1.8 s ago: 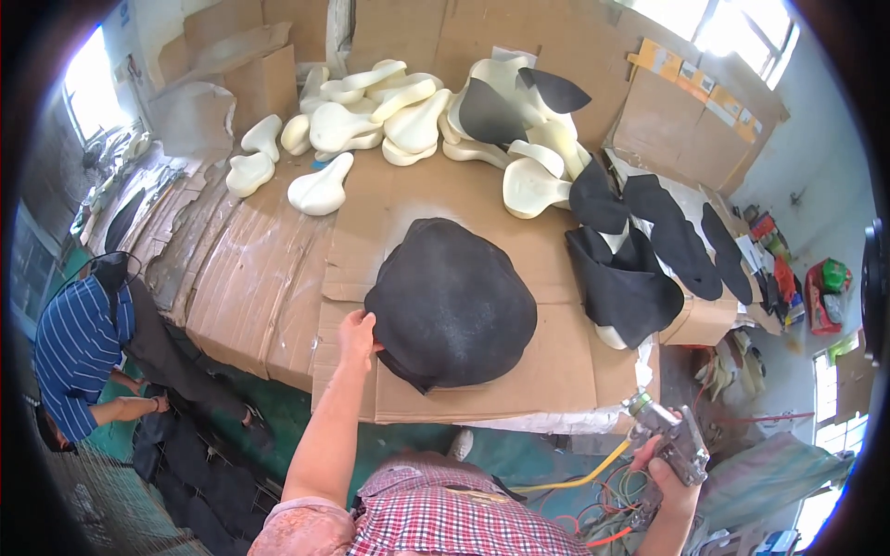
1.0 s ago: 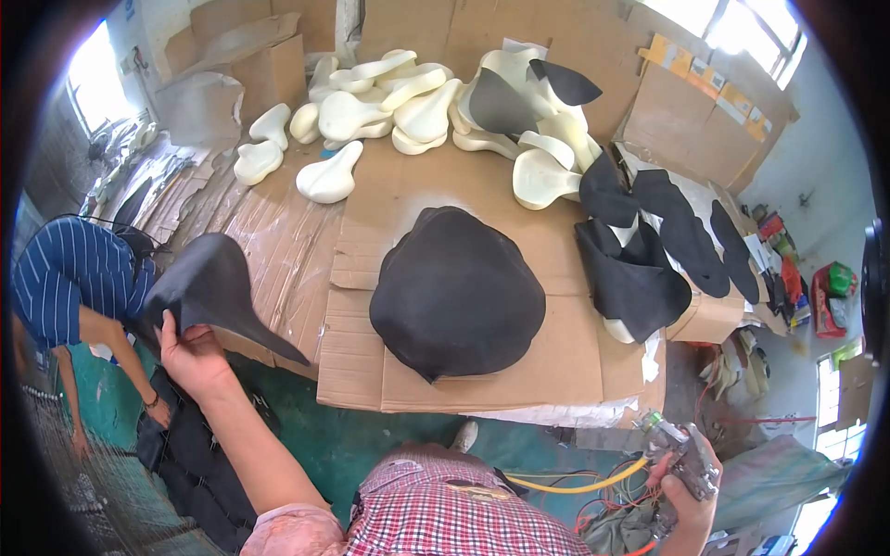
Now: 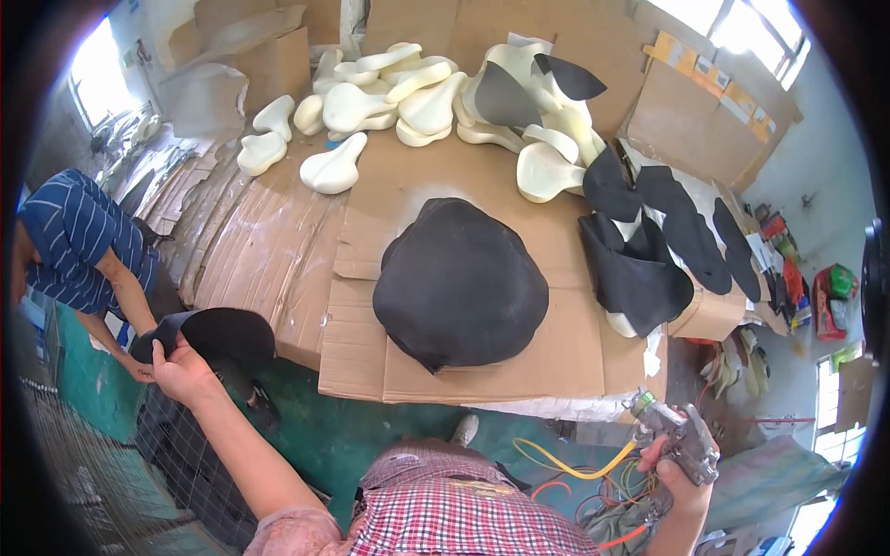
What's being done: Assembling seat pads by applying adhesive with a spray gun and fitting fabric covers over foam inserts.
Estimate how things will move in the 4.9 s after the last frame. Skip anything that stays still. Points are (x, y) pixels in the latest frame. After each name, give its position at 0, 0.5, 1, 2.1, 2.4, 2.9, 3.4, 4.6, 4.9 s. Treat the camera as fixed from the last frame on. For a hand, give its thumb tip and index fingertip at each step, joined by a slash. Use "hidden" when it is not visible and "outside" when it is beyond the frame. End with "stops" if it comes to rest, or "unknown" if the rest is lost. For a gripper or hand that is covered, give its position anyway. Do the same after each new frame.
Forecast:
metal spray gun: (679, 434) (644, 466) (681, 445) (670, 445) (650, 484) (667, 448) (630, 452) (670, 452) (683, 431)
black fabric seat cover: (211, 336) (184, 301) (176, 447) hidden hidden hidden hidden hidden hidden
black fabric seat cover: (460, 284) (460, 284) (465, 283) (263, 283) (205, 317) (203, 351) (179, 312) (204, 528) hidden
left hand: (152, 340)/(149, 331) (160, 338)/(159, 333) (374, 314)/(367, 307) (178, 304)/(185, 287) (146, 327)/(149, 321) (144, 343)/(140, 330) (144, 344)/(142, 333) (387, 304)/(383, 299) (403, 308)/(394, 297)
right hand: (659, 473)/(674, 413) (626, 507)/(631, 456) (660, 479)/(677, 422) (650, 489)/(657, 429) (639, 511)/(657, 448) (641, 476)/(664, 422) (608, 488)/(624, 424) (662, 483)/(668, 430) (674, 459)/(678, 410)

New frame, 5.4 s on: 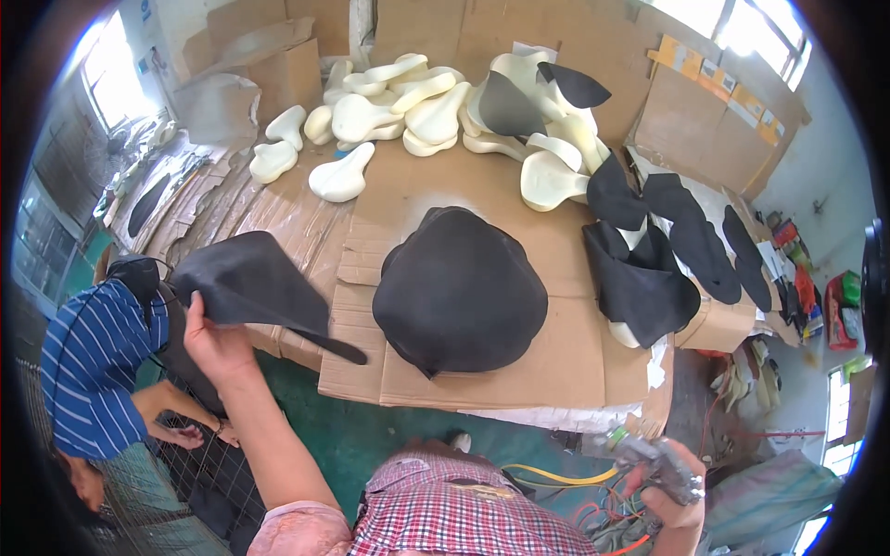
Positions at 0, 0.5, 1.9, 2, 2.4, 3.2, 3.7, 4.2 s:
metal spray gun: (659, 466) (621, 478) (642, 475) (651, 455) (651, 487) (652, 487) (641, 505) (671, 468)
black fabric seat cover: (257, 285) (191, 339) (118, 394) (118, 394) hidden hidden hidden hidden
black fabric seat cover: (460, 291) (460, 291) (462, 290) (459, 291) (462, 292) (375, 305) (192, 334) (181, 285)
left hand: (193, 298)/(200, 277) (161, 336)/(163, 330) (382, 318)/(378, 308) (378, 317)/(373, 309) (380, 316)/(373, 310) (295, 276)/(303, 259) (160, 317)/(164, 303) (167, 325)/(164, 316)
right hand: (650, 499)/(656, 439) (611, 524)/(619, 460) (614, 509)/(626, 453) (627, 488)/(642, 431) (634, 520)/(648, 464) (636, 523)/(656, 464) (625, 538)/(645, 483) (643, 498)/(669, 444)

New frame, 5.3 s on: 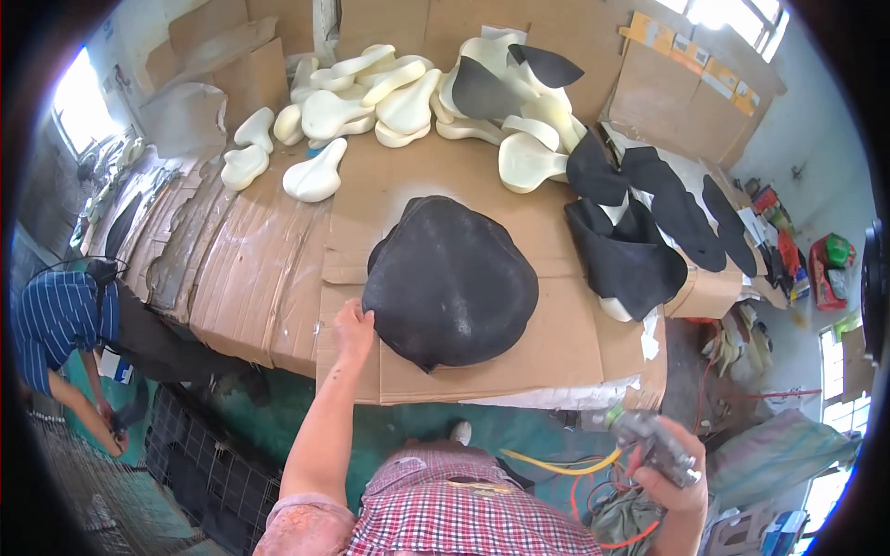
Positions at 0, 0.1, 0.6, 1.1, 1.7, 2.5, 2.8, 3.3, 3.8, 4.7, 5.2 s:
metal spray gun: (656, 445) (649, 452) (674, 433) (674, 428) (687, 453) (673, 447) (670, 420) (649, 462) (683, 415) (678, 443) (675, 465)
black fabric seat cover: (451, 282) (450, 283) (452, 282) (448, 270) (198, 331) (177, 353) (167, 420) (167, 420) hidden hidden hidden
black fabric seat cover: hidden hidden hidden hidden (444, 283) (444, 283) (444, 283) (451, 282) (454, 282) (403, 265) (206, 327)
left hand: (369, 318)/(362, 310) (371, 318)/(364, 312) (378, 306)/(372, 302) (378, 273)/(370, 251) (141, 338)/(141, 337) (170, 349)/(170, 346) (347, 317)/(342, 304) (372, 314)/(367, 306) (377, 308)/(367, 299) (313, 276)/(304, 248) (163, 342)/(161, 328)
right hand: (639, 478)/(650, 418) (640, 485)/(646, 430) (654, 475)/(669, 415) (656, 464)/(672, 403) (666, 482)/(685, 427) (655, 475)/(671, 420) (645, 467)/(660, 401) (637, 497)/(645, 442) (661, 447)/(678, 391) (658, 481)/(675, 418) (667, 486)/(689, 430)

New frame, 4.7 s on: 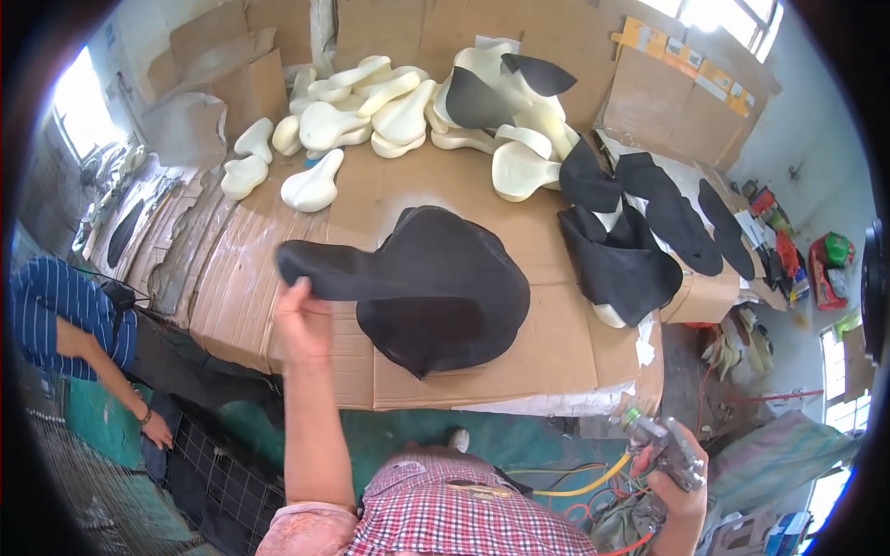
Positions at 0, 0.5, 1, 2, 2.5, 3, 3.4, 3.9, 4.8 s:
metal spray gun: (667, 448) (665, 469) (656, 420) (654, 454) (671, 418) (665, 444) (675, 446) (634, 442) (642, 461)
black fabric seat cover: (382, 271) (202, 329) (167, 313) (170, 468) hidden hidden hidden hidden hidden
black fabric seat cover: (445, 313) (445, 313) (445, 313) (444, 289) (444, 288) (423, 277) (222, 324) (193, 329) (168, 448)
left hand: (306, 283)/(297, 256) (162, 345)/(160, 331) (167, 354)/(162, 346) (366, 316)/(365, 311) (369, 309)/(361, 307) (354, 283)/(347, 261) (165, 324)/(167, 311) (160, 348)/(157, 343) (370, 322)/(362, 312)
right hand: (648, 486)/(665, 423) (656, 491)/(679, 434) (633, 451)/(650, 395) (635, 492)/(646, 434) (646, 453)/(666, 395) (649, 478)/(661, 420) (656, 479)/(673, 422) (620, 482)/(635, 413) (633, 492)/(645, 432)

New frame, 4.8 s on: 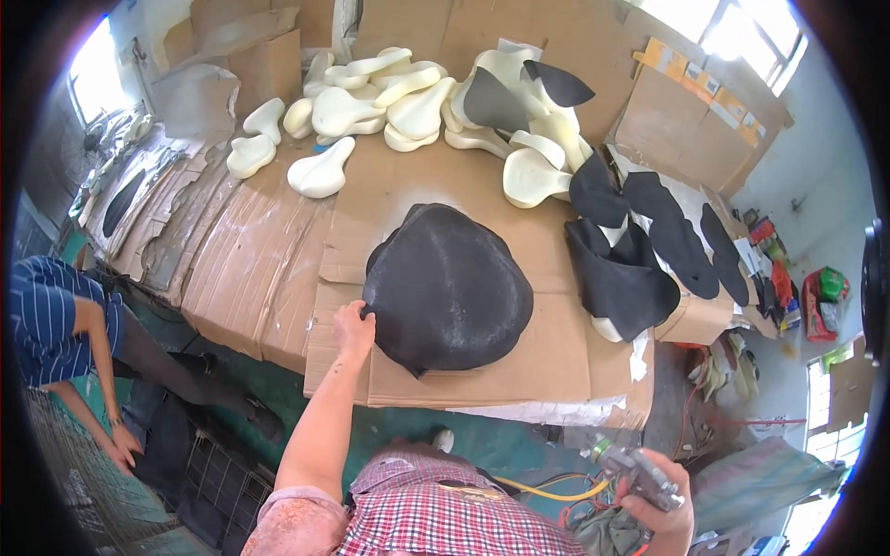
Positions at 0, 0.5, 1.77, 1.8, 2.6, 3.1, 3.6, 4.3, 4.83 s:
metal spray gun: (640, 471) (662, 460) (660, 471) (653, 475) (654, 455) (649, 446) (640, 463) (634, 477) (614, 476)
black fabric seat cover: (448, 288) (446, 287) (192, 317) (185, 323) (129, 293) (129, 293) hidden hidden hidden
black fabric seat cover: hidden hidden (446, 285) (446, 285) (446, 285) (447, 287) (451, 286) (310, 275) (181, 339)
left hand: (369, 314)/(362, 303) (369, 303)/(355, 291) (134, 322)/(136, 307) (129, 329)/(129, 314) (229, 296)/(218, 287) (369, 314)/(362, 305) (378, 306)/(366, 299) (228, 270)/(238, 250) (137, 339)/(136, 330)
right hand: (630, 501)/(644, 443) (645, 486)/(660, 434) (642, 504)/(658, 448) (638, 511)/(653, 453) (635, 489)/(651, 431) (628, 483)/(647, 424) (624, 495)/(642, 436) (620, 517)/(626, 458) (605, 514)/(610, 452)

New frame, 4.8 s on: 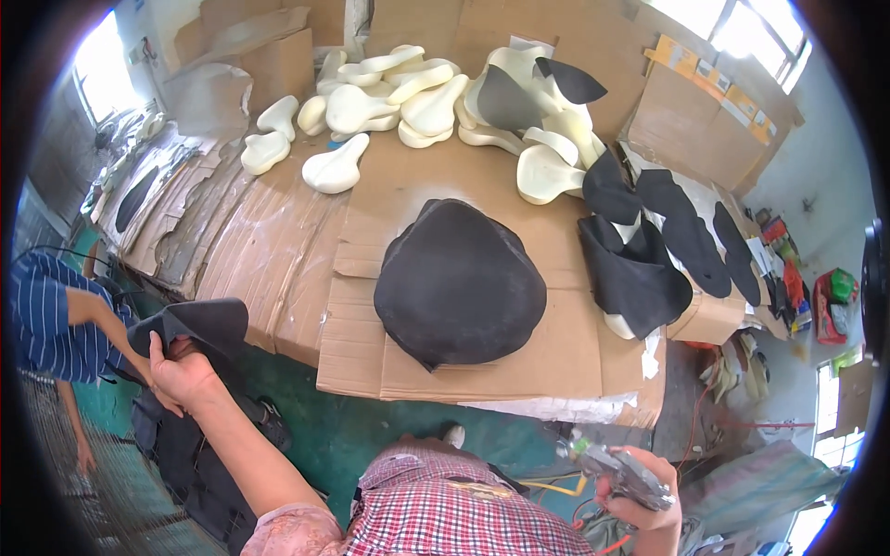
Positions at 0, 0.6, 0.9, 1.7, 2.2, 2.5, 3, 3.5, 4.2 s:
metal spray gun: (623, 471) (658, 467) (659, 434) (656, 450) (672, 452) (649, 472) (634, 478) (670, 469) (658, 437)
black fabric seat cover: (197, 328) (215, 335) (199, 337) (144, 456) hidden hidden hidden hidden hidden
black fabric seat cover: (460, 284) (460, 284) (460, 284) (463, 281) (466, 281) (390, 262) (218, 331) (192, 346) (114, 327)
left hand: (151, 330)/(151, 322) (153, 340)/(150, 333) (153, 337)/(151, 330) (387, 310)/(380, 303) (397, 295)/(389, 285) (277, 249)/(295, 231) (154, 335)/(153, 325) (143, 345)/(141, 334) (203, 313)/(207, 309)
right hand: (613, 510)/(619, 448) (642, 490)/(658, 436) (637, 468)/(654, 409) (641, 481)/(658, 428) (655, 484)/(668, 429) (638, 507)/(647, 450) (623, 510)/(629, 454) (648, 494)/(676, 442) (636, 471)/(656, 414)

